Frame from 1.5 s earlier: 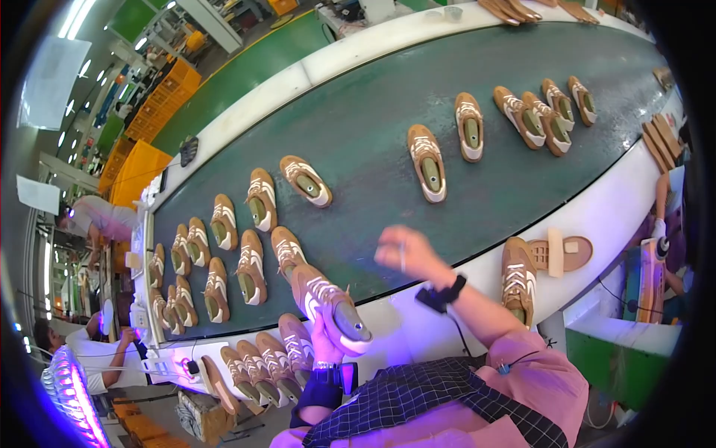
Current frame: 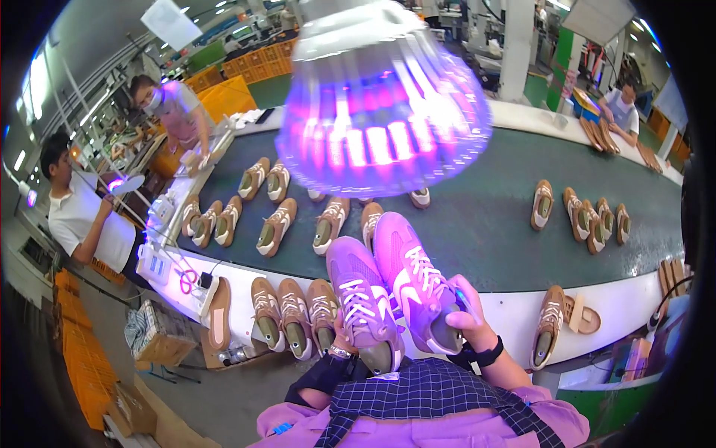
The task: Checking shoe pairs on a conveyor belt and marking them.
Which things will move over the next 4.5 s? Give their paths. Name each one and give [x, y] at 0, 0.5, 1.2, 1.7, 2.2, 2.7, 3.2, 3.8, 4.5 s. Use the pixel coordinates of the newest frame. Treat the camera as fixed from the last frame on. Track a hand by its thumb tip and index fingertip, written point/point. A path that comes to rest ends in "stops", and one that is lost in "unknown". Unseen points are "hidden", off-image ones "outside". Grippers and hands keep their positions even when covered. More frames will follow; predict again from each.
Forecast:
tan sneaker with white stripes: [362, 302] [366, 292] [370, 279] [368, 282] [373, 285] [367, 285] [404, 312] [412, 319] [414, 303]
tan sneaker with white stripes: [417, 282] [407, 295] [461, 271] [461, 279] [463, 280] [463, 282] [445, 305] [479, 319] [496, 304]
thin blue and silver marking pen: [462, 300] hidden hidden hidden hidden hidden hidden hidden [435, 330]
right hand: [446, 318]/[441, 290] [437, 306]/[409, 287] [483, 268]/[475, 257] [476, 278]/[469, 270] [477, 281]/[470, 272] [480, 281]/[472, 271] [464, 294]/[444, 294] [491, 318]/[506, 302] [421, 326]/[430, 284]

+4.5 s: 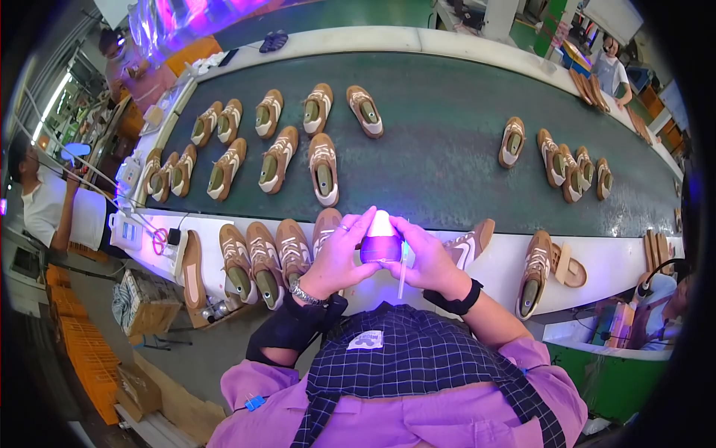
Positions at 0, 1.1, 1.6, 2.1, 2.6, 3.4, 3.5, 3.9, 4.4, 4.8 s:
tan sneaker with white stripes: [380, 239] [391, 250] [386, 263] [387, 278] [388, 281] [387, 278] [388, 278] [388, 278] [384, 273] [383, 272]
thin blue and silver marking pen: [403, 271] [441, 249] [430, 248] [418, 247] [429, 233] [429, 233] [429, 232] [431, 234] [426, 225] [426, 224]
left hand: [381, 265]/[372, 208] [386, 271]/[371, 223] [391, 287]/[386, 245] [391, 301]/[390, 259] [390, 304]/[393, 262] [390, 301]/[394, 258] [390, 301]/[394, 257] [390, 299]/[393, 256] [386, 296]/[388, 253] [384, 296]/[387, 253]
right hand: [387, 266]/[395, 219] [414, 243]/[406, 226] [427, 240]/[417, 224] [411, 248]/[403, 252] [406, 247]/[409, 245] [406, 246]/[409, 245] [406, 245]/[409, 245] [407, 246]/[410, 246] [402, 239]/[406, 238] [401, 237]/[405, 237]

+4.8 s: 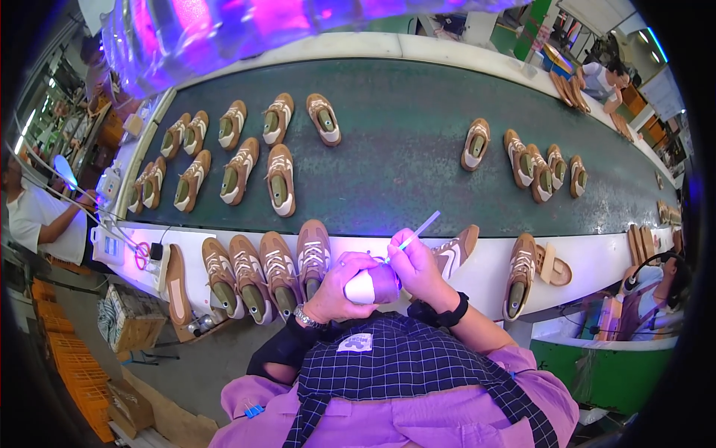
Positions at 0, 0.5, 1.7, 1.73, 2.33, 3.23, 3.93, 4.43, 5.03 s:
tan sneaker with white stripes: [373, 283] [372, 282] [370, 277] [370, 278] [369, 275] [368, 272] [367, 268] stops
thin blue and silver marking pen: [414, 235] [416, 238] [418, 239] [418, 239] [419, 243] [420, 245] [420, 246] [420, 249] [418, 252]
left hand: [374, 307]/[376, 265] [374, 303]/[375, 262] [373, 299]/[373, 259] [373, 299]/[373, 259] [371, 297]/[371, 257] [371, 293]/[369, 253] [370, 290]/[370, 250] unknown

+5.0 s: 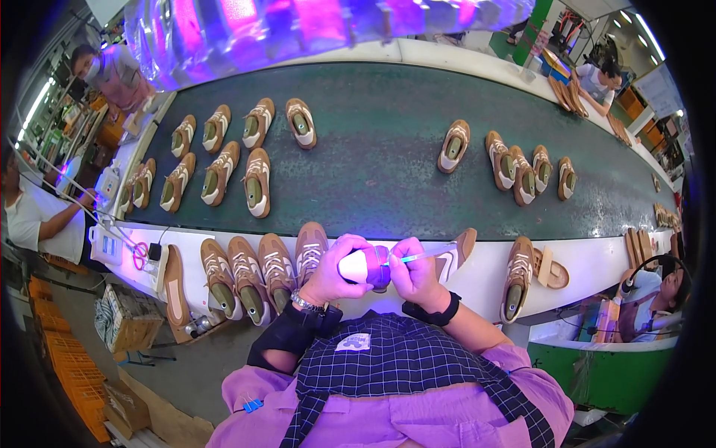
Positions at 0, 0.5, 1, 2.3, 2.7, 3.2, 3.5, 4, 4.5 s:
thin blue and silver marking pen: [420, 255] [420, 255] [420, 256] [419, 262] [417, 272] [428, 244] [422, 249] stops
right hand: [390, 259]/[394, 256] [390, 257]/[394, 253] [391, 256]/[395, 254] [390, 259]/[394, 258] [386, 266]/[391, 264] [405, 249]/[404, 251] [394, 254]/[395, 256] [393, 256]/[394, 257] [392, 260]/[394, 259]

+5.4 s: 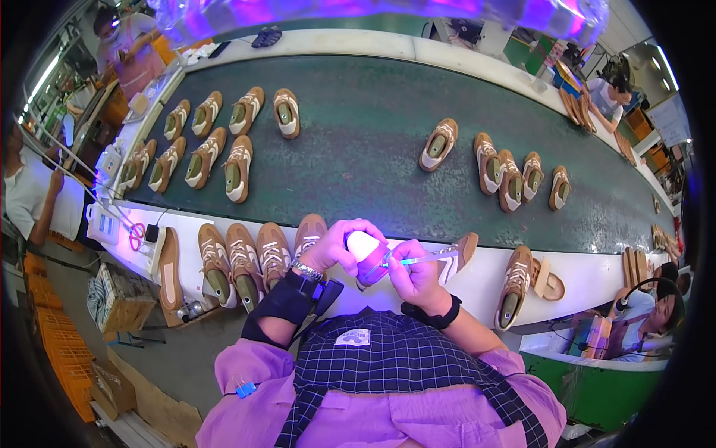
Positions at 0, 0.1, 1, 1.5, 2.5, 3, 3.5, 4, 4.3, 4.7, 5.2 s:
tan sneaker with white stripes: [368, 256] [368, 256] [409, 259] [361, 245] [336, 241] [346, 232] [352, 235] [348, 234] [347, 238] [347, 239] [367, 227]
tan sneaker with white stripes: [454, 260] [454, 260] [454, 260] [454, 260] [451, 247] [449, 233] [450, 235] [452, 235] [454, 238] [455, 242] [435, 255]
thin blue and silver marking pen: [421, 259] [421, 260] [427, 275] [430, 284] hidden hidden hidden hidden hidden hidden hidden
left hand: [353, 271]/[381, 242] [353, 271]/[381, 242] [347, 265]/[351, 257] [324, 234]/[354, 218] [313, 236]/[330, 224] [320, 235]/[336, 224] [325, 236]/[341, 226] [328, 238]/[342, 228] [330, 239]/[345, 232] [335, 239]/[346, 231] [347, 208]/[371, 201]
right hand: [390, 261]/[393, 260] [390, 262]/[394, 260] [414, 264]/[424, 250] [400, 291]/[398, 251] [467, 244]/[457, 233] [463, 235]/[453, 222] [463, 237]/[455, 223] [463, 239]/[455, 227] [466, 241]/[458, 227] [465, 246]/[458, 231] [459, 248]/[439, 238]

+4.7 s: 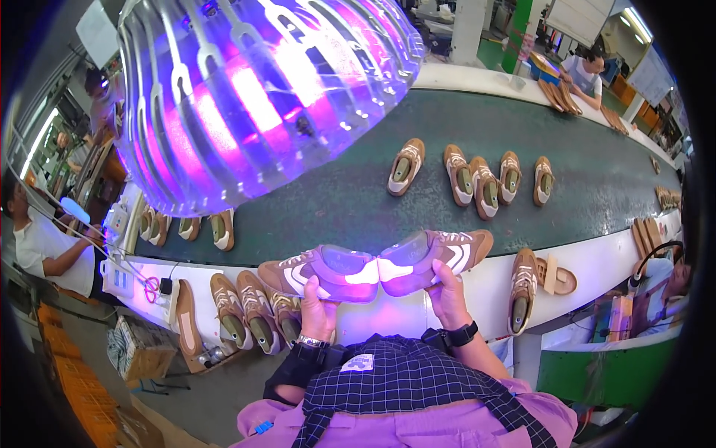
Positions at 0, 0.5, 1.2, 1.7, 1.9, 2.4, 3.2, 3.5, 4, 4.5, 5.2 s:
tan sneaker with white stripes: [322, 274] [343, 261] [304, 220] [311, 223] [308, 225] [304, 225] [309, 217] stops
tan sneaker with white stripes: [432, 261] [419, 276] [429, 260] [414, 252] [363, 209] [322, 164] stops
tan sneaker with white stripes: [405, 167] [405, 167] [405, 167] [405, 167] [405, 167] [408, 155] [434, 240] [403, 268] [385, 285] [413, 286] [416, 285]
tan sneaker with white stripes: [327, 314] [327, 314] [327, 314] [327, 314] [327, 314] [327, 314] [327, 314] [327, 314] [327, 314] [336, 296] [366, 292]
left hand: [312, 276]/[323, 267] [321, 246]/[345, 236] [316, 233]/[293, 229] [321, 238]/[299, 234] [319, 240]/[297, 236] [315, 241]/[293, 236] [366, 235]/[347, 223] [386, 258]/[387, 243] [351, 268]/[356, 252] [352, 321]/[325, 299] [355, 323]/[348, 289]
right hand: [439, 263]/[434, 250] [439, 266]/[420, 260] [447, 277]/[435, 282] [430, 260]/[429, 263] [382, 210]/[374, 221] [377, 173]/[405, 163] [431, 275]/[436, 253] [408, 311]/[422, 272] [400, 319]/[396, 280] [424, 304]/[415, 286] [435, 304]/[417, 284]

